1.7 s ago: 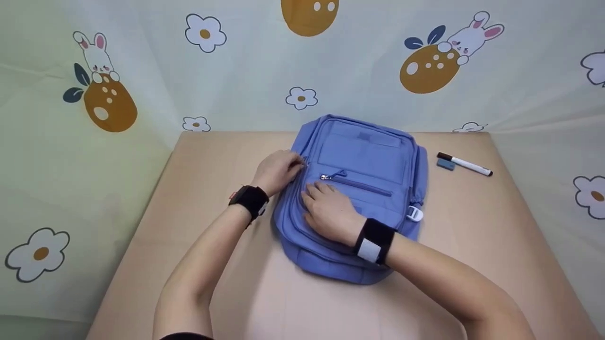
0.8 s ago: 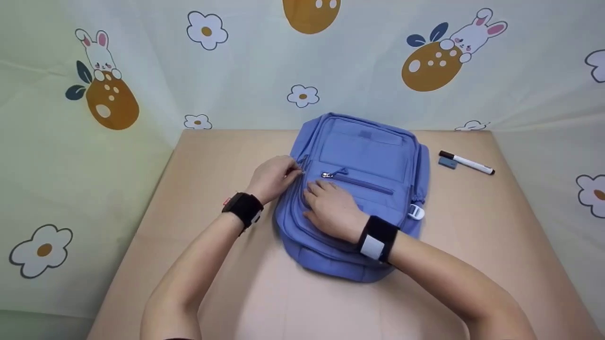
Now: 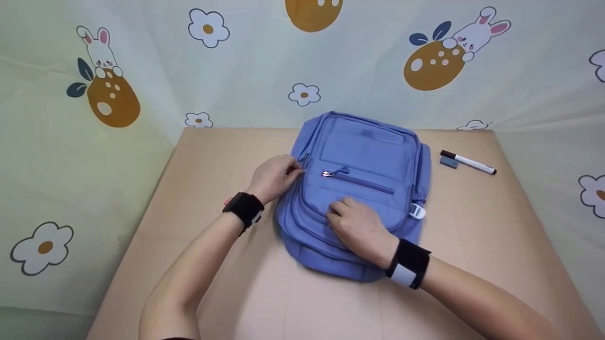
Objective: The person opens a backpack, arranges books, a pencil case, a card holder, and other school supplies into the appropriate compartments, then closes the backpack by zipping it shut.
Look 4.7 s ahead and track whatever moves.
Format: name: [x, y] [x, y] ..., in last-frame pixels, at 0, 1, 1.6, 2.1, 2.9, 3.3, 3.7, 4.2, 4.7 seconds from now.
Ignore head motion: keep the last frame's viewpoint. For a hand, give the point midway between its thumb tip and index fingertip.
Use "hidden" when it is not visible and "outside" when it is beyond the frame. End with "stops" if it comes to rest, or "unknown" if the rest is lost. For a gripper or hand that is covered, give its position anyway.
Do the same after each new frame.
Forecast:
left hand: [296, 173] [294, 189] [293, 188] [293, 188] [294, 205] [294, 207] [294, 207] [295, 207] [307, 221]
right hand: [324, 219] [323, 221] [338, 225] [345, 228] [345, 228] [346, 229] [352, 231] [362, 234] [361, 233]

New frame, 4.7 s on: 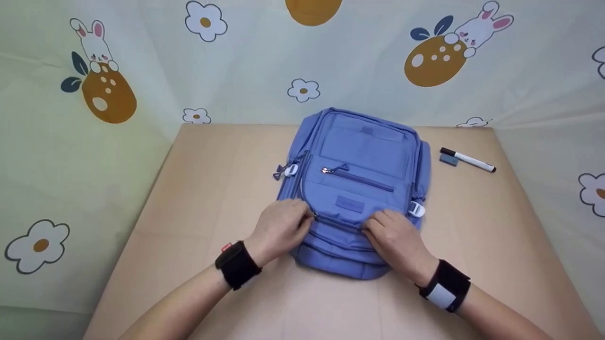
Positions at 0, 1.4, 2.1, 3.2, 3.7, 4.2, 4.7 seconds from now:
left hand: [306, 219] [319, 225] [334, 231] [353, 239] [340, 229] [327, 219] [327, 220]
right hand: [360, 230] [382, 230] [388, 228] [396, 222] [396, 222] [383, 236] [364, 242]

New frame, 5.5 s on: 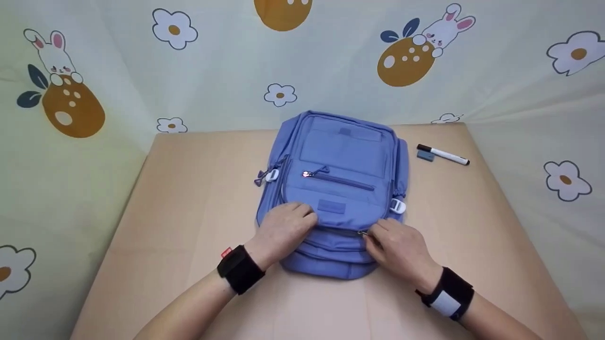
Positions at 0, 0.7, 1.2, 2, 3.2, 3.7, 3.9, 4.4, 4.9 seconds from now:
left hand: [309, 223] [342, 229] [339, 231] [340, 230] [356, 230] [356, 231] [355, 231] [341, 231] [337, 230]
right hand: [367, 240] [366, 239] [367, 239] [387, 227] [393, 212] [395, 191] [395, 189] [380, 212] [369, 227]

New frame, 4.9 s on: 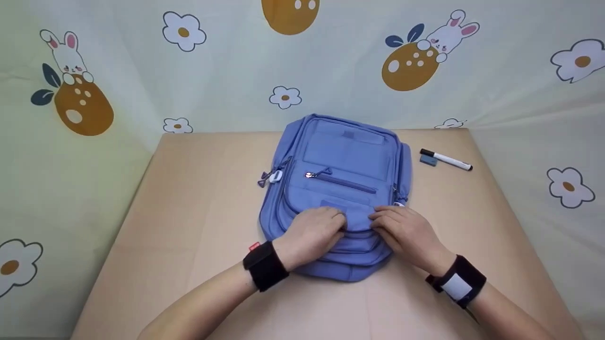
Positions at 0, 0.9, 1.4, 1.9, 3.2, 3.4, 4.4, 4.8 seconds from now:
small blue eraser: [428, 161] [428, 161] [428, 161] [428, 161] [421, 165] [421, 168] [349, 190] [332, 194]
left hand: [339, 231] [307, 176] [308, 156] [310, 156] [309, 158] [309, 157] stops
right hand: [371, 229] [392, 188] [405, 166] [428, 163] [424, 169] [421, 170] [353, 196] [333, 201]

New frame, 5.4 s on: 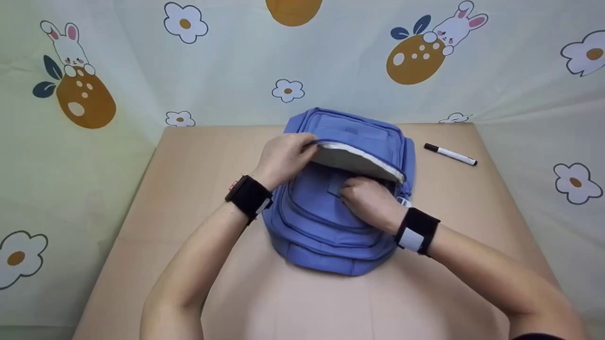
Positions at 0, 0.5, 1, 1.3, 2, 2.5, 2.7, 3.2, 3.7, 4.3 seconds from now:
white marker with black cap: [451, 154] [451, 154] [451, 154] [451, 154] [441, 152] [441, 159] [443, 156] [440, 150] [340, 190] [336, 178]
right hand: [338, 199] [372, 203] [448, 151] [457, 157] [449, 162] [449, 165] [448, 162] [430, 146] [346, 191] [343, 184]

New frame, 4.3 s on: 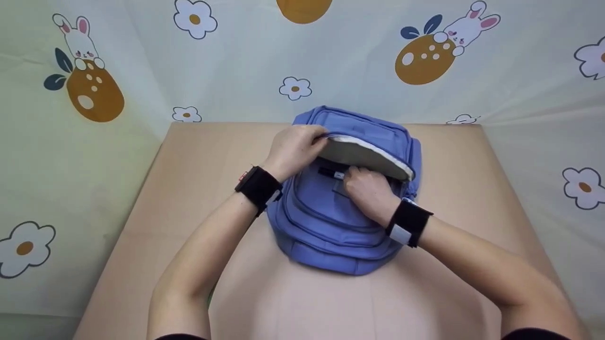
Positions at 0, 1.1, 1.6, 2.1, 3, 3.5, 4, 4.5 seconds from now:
left hand: [324, 139] [321, 147] [314, 178] [309, 196] [329, 210] [343, 222] stops
right hand: [348, 183] [394, 176] [389, 207] [379, 224] [372, 229] [375, 229] [408, 185] [404, 188]

